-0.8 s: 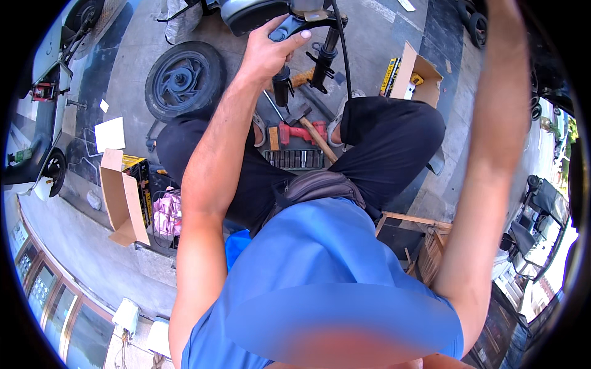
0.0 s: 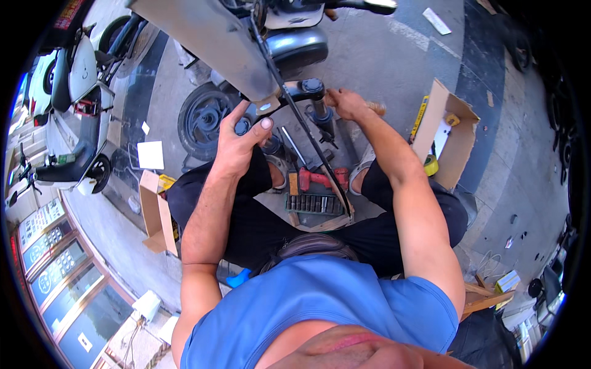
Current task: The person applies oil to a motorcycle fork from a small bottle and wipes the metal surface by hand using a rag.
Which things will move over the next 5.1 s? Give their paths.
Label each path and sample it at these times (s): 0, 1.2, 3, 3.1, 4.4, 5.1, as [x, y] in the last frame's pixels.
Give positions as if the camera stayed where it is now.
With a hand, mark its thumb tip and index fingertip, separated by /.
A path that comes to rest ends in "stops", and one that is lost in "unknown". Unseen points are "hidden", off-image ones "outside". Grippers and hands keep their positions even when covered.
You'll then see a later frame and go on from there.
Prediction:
motorcycle front fork: [282, 100] [292, 85] [295, 78] [295, 78] [305, 81] [295, 80]
small amber oil bottle: [371, 108] outside outside outside hidden hidden
left hand: [271, 119]/[266, 103] [293, 113]/[283, 88] [298, 114]/[288, 89] [297, 114]/[287, 89] [300, 116]/[292, 93] [294, 119]/[285, 95]
right hand: [332, 105]/[330, 91] outside [98, 5]/outside [100, 3]/outside outside outside

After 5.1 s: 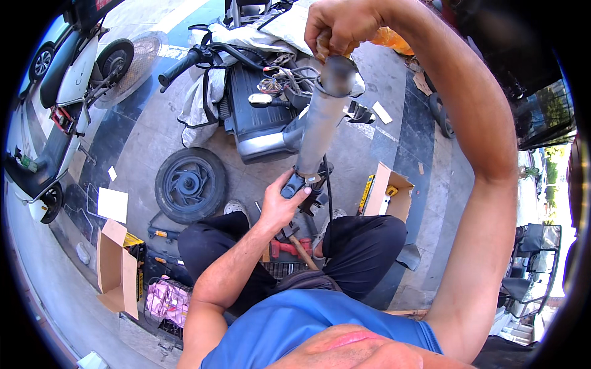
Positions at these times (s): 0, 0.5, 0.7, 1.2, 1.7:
motorcycle front fork: [311, 161] [308, 163] [311, 162] [322, 169] [324, 170]
small amber oil bottle: [374, 39] [383, 56] [369, 63] [330, 64] [325, 59]
right hand: [339, 58]/[325, 65] [358, 67]/[342, 66] [356, 61]/[342, 55] [337, 70]/[328, 73] [334, 56]/[319, 67]

